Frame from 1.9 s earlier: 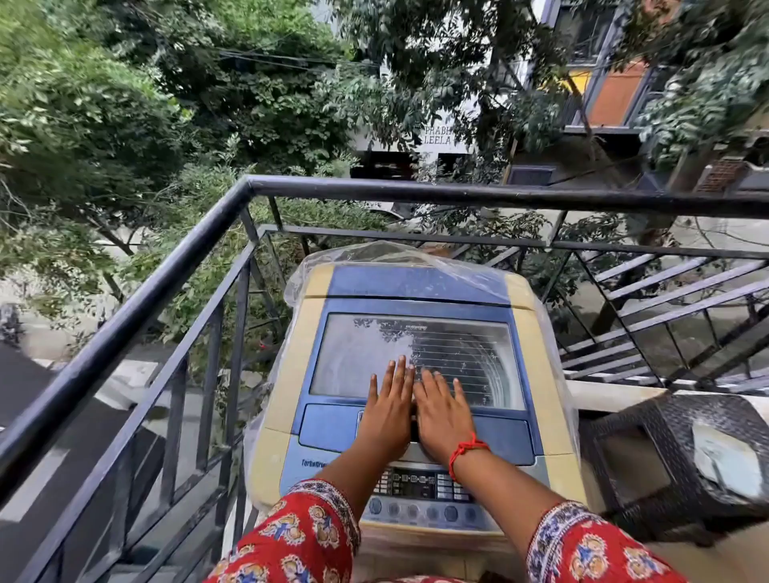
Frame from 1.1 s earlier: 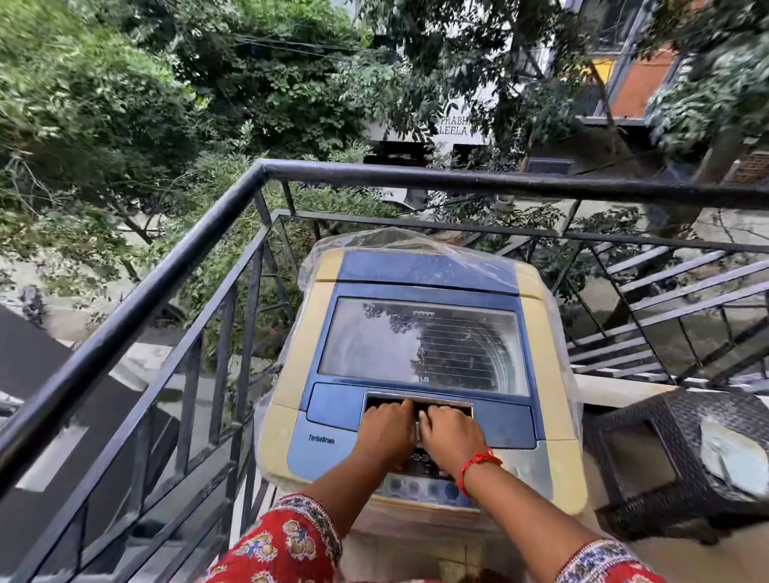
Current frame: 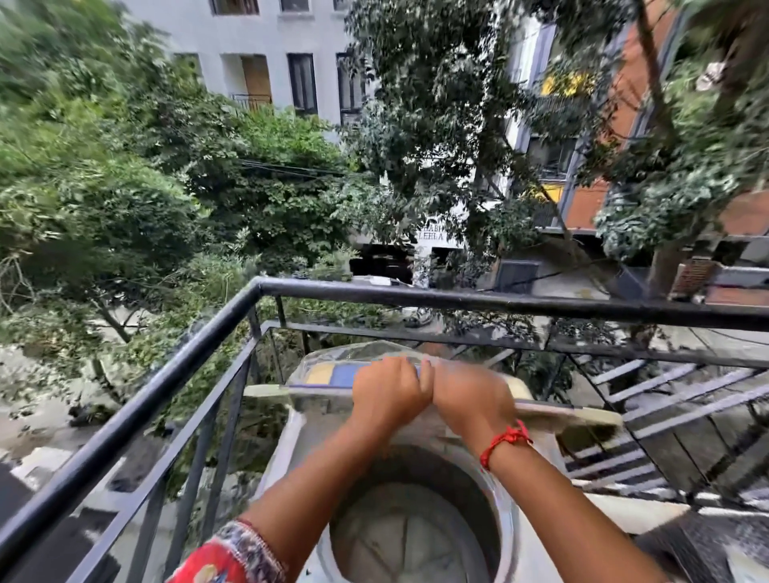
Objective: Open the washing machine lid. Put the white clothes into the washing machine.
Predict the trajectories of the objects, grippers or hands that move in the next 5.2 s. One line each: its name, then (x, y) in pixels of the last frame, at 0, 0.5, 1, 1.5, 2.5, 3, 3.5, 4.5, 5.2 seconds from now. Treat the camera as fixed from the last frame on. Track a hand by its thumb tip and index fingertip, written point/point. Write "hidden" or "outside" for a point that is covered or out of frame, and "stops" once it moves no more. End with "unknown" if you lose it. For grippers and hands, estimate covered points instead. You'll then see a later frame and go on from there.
washing machine lid: (427, 397) (426, 356) (426, 341) (425, 341) (415, 348) stops
left hand: (427, 355)/(401, 380) (429, 283)/(406, 313) (429, 254)/(410, 273) (430, 254)/(411, 276) (465, 268)/(462, 272) (680, 442)/(697, 419) outside outside outside
right hand: (440, 363)/(454, 391) (438, 283)/(447, 307) (436, 254)/(445, 275) (436, 252)/(443, 279) (473, 270)/(471, 269) (688, 444)/(708, 421) outside outside outside

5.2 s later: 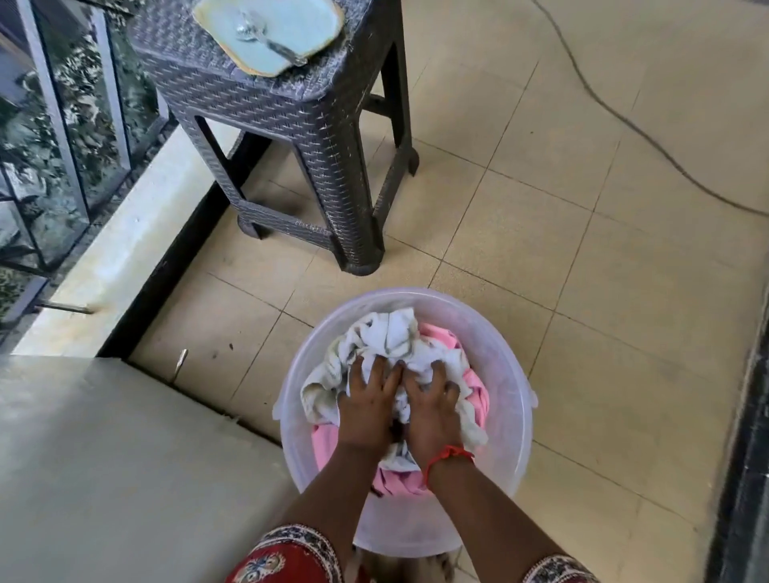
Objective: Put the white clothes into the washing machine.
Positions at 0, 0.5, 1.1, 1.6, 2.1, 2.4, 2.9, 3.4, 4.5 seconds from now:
left hand: (402, 420)/(395, 356) (397, 412)/(399, 378) unknown
right hand: (409, 406)/(405, 359) (385, 415)/(396, 403) unknown

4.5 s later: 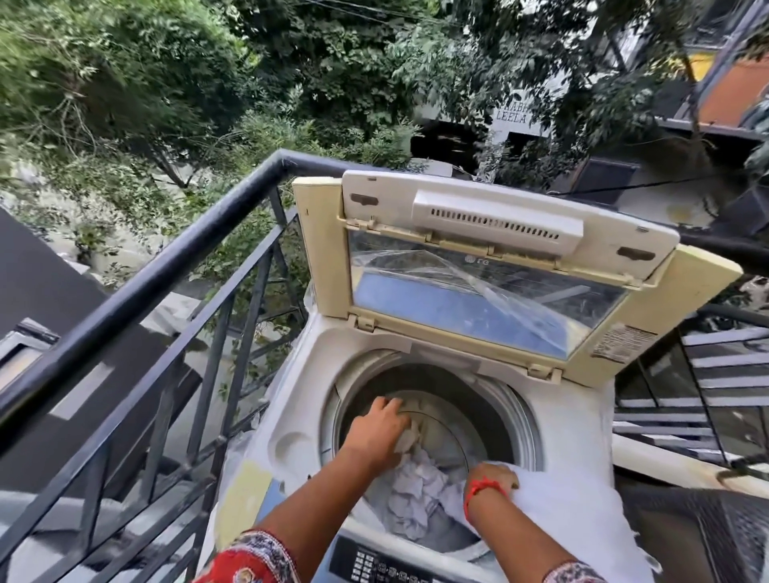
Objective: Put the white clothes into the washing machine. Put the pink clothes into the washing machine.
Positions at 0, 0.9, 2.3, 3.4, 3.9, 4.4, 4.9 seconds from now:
white clothes: (463, 493) (422, 497) stops
left hand: (398, 454)/(405, 422) (385, 434)/(393, 403) outside outside outside outside outside
right hand: (472, 492)/(473, 477) (397, 430)/(386, 421) outside outside outside outside outside

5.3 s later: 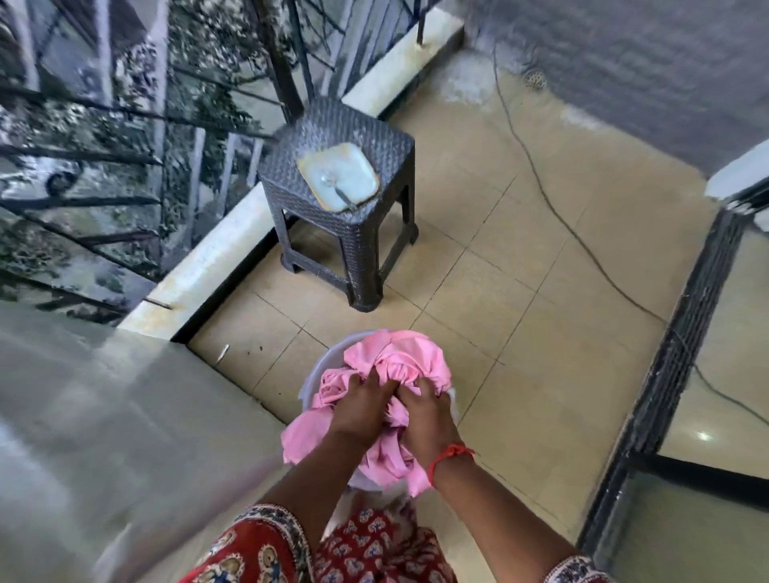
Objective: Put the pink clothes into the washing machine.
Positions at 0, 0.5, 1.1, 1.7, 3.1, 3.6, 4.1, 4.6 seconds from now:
pink clothes: (382, 403) (401, 365) (308, 193) hidden outside outside outside outside
left hand: (382, 402)/(392, 378) (410, 398)/(424, 330) unknown
right hand: (413, 419)/(390, 388) (464, 414)/(420, 351) unknown

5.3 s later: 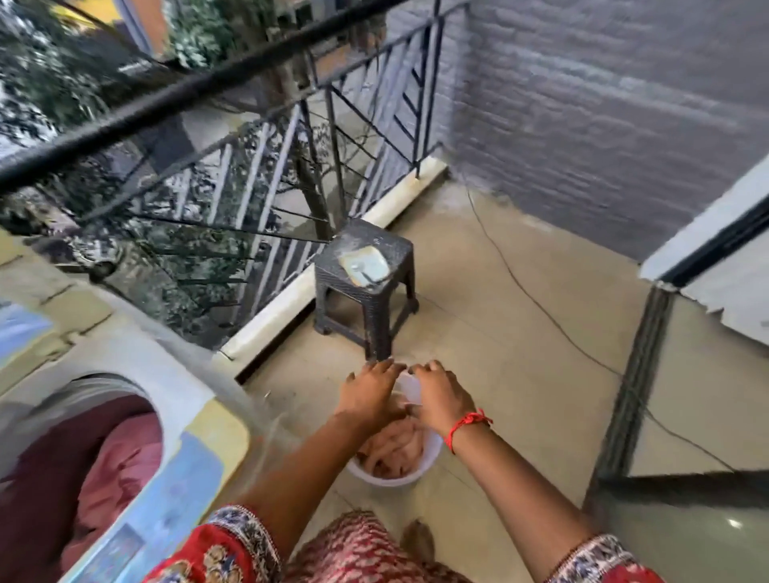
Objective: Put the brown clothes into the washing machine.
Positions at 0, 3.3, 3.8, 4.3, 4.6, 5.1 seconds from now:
brown clothes: (392, 448) hidden hidden (377, 300) (266, 298) outside

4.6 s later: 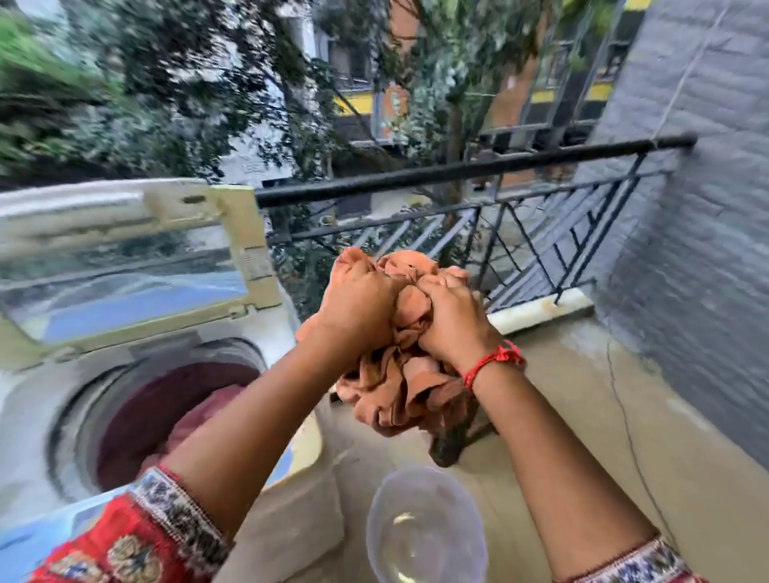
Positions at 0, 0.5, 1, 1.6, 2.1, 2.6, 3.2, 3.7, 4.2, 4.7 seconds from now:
brown clothes: (396, 346) (37, 356) outside (48, 364) (128, 407) (152, 417) (149, 410) stops
left hand: (403, 325)/(399, 300) (109, 319)/(98, 284) outside/(2, 297) (87, 354)/(85, 330) (147, 422)/(154, 377) (158, 405)/(155, 376) (160, 399)/(156, 384) (148, 357)/(159, 359) (137, 353)/(161, 356) (134, 362)/(166, 367)
right hand: (410, 322)/(413, 297) (93, 315)/(106, 281) outside/(4, 296) (86, 361)/(101, 331) (177, 395)/(163, 371) (163, 402)/(164, 380) (182, 397)/(181, 376) (175, 353)/(168, 346) (188, 339)/(178, 342) (191, 362)/(177, 361)

